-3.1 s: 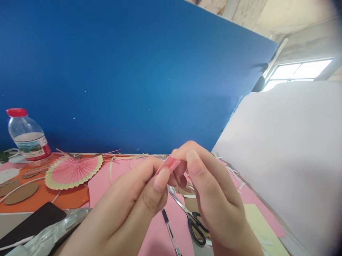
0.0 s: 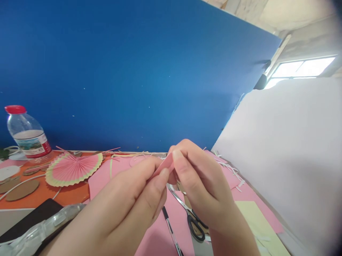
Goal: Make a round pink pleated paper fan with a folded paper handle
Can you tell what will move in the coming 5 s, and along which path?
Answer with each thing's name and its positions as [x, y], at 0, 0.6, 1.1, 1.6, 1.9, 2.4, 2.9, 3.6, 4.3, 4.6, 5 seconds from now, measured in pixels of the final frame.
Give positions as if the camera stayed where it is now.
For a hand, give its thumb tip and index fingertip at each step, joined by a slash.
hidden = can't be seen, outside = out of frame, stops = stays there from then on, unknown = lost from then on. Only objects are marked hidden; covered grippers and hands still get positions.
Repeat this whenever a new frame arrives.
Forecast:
folded pink paper strip: [165, 164] [163, 166] [169, 164] [171, 160] [171, 158] [172, 156] [169, 160] [166, 158] [171, 154] [171, 153] [172, 148]
left hand: [138, 208]/[159, 181] [139, 200]/[161, 182] [140, 204]/[173, 183] [157, 187]/[167, 186] [147, 196]/[156, 177] [169, 166]/[161, 209] [174, 169]/[165, 201] [170, 166]/[163, 196] [170, 168]/[161, 204] [168, 168]/[162, 204] [166, 164]/[166, 200]
right hand: [175, 153]/[182, 179] [172, 157]/[179, 177] [179, 147]/[176, 170] [175, 151]/[174, 170] [174, 150]/[185, 171] [177, 145]/[180, 170] [179, 143]/[184, 167] [172, 146]/[178, 164] [181, 137]/[184, 160] [182, 136]/[186, 161] [175, 142]/[183, 161]

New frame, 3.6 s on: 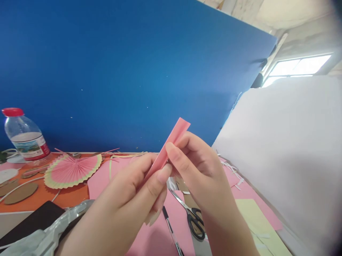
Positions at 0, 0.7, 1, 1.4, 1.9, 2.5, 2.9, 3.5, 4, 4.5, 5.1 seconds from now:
folded pink paper strip: [163, 157] [168, 153] [168, 152] [170, 148] [166, 150] [167, 148] [166, 145] [170, 139] [172, 138] [175, 138] [179, 135]
left hand: [167, 165]/[160, 196] [167, 167]/[159, 203] [166, 167]/[160, 204] [164, 164]/[164, 199] [167, 164]/[157, 190] [163, 162]/[158, 191] [166, 161]/[159, 189] [163, 161]/[157, 192] [166, 160]/[162, 192] [167, 162]/[163, 191] [165, 162]/[165, 190]
right hand: [169, 146]/[175, 164] [177, 136]/[181, 160] [179, 135]/[183, 160] [172, 141]/[180, 161] [171, 142]/[179, 161] [171, 141]/[175, 159] [168, 144]/[175, 162] [167, 144]/[176, 163] [171, 141]/[177, 161] [170, 139]/[176, 162] [169, 143]/[173, 164]

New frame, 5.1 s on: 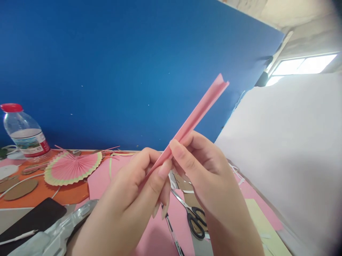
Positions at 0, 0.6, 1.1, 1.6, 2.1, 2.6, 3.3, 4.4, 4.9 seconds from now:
folded pink paper strip: [182, 133] [200, 124] [194, 119] [192, 114] [194, 111] [189, 111] [211, 107] [207, 111] [210, 112]
left hand: [167, 160]/[167, 189] [169, 164]/[174, 186] [169, 162]/[168, 193] [168, 164]/[170, 191] [171, 164]/[173, 191] [171, 166]/[174, 190] [166, 165]/[168, 193] [174, 170]/[174, 172] [163, 162]/[168, 181]
right hand: [172, 140]/[176, 163] [184, 137]/[185, 163] [179, 143]/[184, 167] [179, 145]/[182, 167] [179, 141]/[185, 166] [174, 142]/[179, 164] [176, 139]/[186, 160] [173, 141]/[177, 166] [171, 139]/[174, 162]

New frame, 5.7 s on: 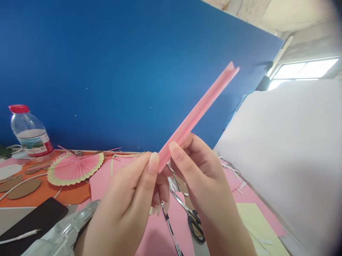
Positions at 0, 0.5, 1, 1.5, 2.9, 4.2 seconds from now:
folded pink paper strip: [196, 114] [205, 110] [211, 104] [202, 113] [206, 123] [167, 147]
left hand: [157, 158]/[165, 194] [163, 162]/[165, 198] [174, 171]/[172, 197] [167, 166]/[170, 196] [178, 173]/[179, 200] [167, 167]/[172, 161]
right hand: [169, 143]/[180, 161] [171, 142]/[182, 164] [171, 146]/[182, 168] [175, 143]/[180, 165] [202, 129]/[204, 152] [167, 150]/[173, 162]

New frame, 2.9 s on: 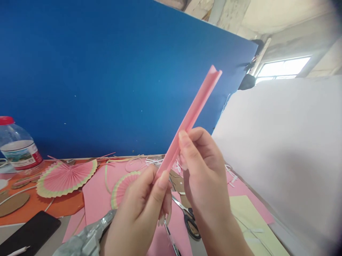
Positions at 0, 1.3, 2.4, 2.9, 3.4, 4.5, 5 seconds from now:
folded pink paper strip: [187, 124] [154, 149] [168, 173] [161, 167] [156, 181] [206, 169] [185, 181]
left hand: [165, 173]/[168, 199] [155, 168]/[161, 162] [177, 178]/[185, 202] [165, 170]/[174, 196] [160, 170]/[173, 194] [190, 197]/[197, 232] [168, 166]/[186, 189]
right hand: [182, 131]/[186, 151] [152, 152]/[159, 163] [178, 136]/[177, 153] [169, 141]/[174, 160] [166, 136]/[162, 155] [234, 118]/[226, 141] [177, 151]/[190, 176]

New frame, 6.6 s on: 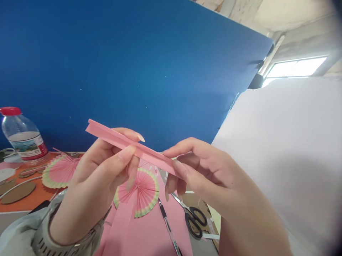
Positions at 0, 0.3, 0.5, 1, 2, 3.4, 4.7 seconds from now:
folded pink paper strip: [140, 151] [137, 153] [141, 153] [147, 152] [130, 150] [153, 145] [184, 146]
left hand: [133, 146]/[137, 139] [117, 145]/[127, 147] [114, 145]/[117, 154] [96, 143]/[95, 137] [151, 159]/[151, 174] [77, 126]/[75, 121] [162, 178]/[162, 133]
right hand: [176, 164]/[164, 165] [173, 167]/[158, 164] [173, 171]/[154, 165] [175, 160]/[159, 151] [172, 158]/[161, 166] [187, 160]/[178, 165] [197, 137]/[185, 137]

